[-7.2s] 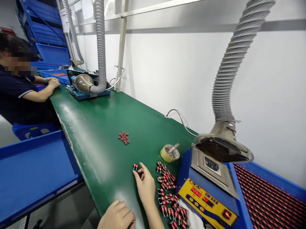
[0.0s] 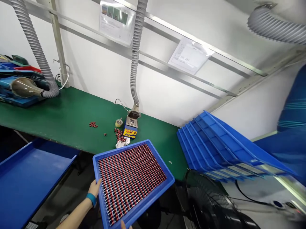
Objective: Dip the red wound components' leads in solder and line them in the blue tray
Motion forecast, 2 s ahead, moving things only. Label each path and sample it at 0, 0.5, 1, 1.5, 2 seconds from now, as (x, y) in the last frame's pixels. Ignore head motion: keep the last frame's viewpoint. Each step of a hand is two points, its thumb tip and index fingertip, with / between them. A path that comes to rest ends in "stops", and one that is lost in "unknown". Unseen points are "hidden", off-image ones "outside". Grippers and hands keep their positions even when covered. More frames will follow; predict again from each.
blue tray with rows of red components: (131, 179) (132, 170) (133, 170) (107, 181) outside
left hand: (104, 176)/(103, 178) (101, 165)/(100, 170) (96, 168)/(94, 170) (52, 183)/(50, 186) outside

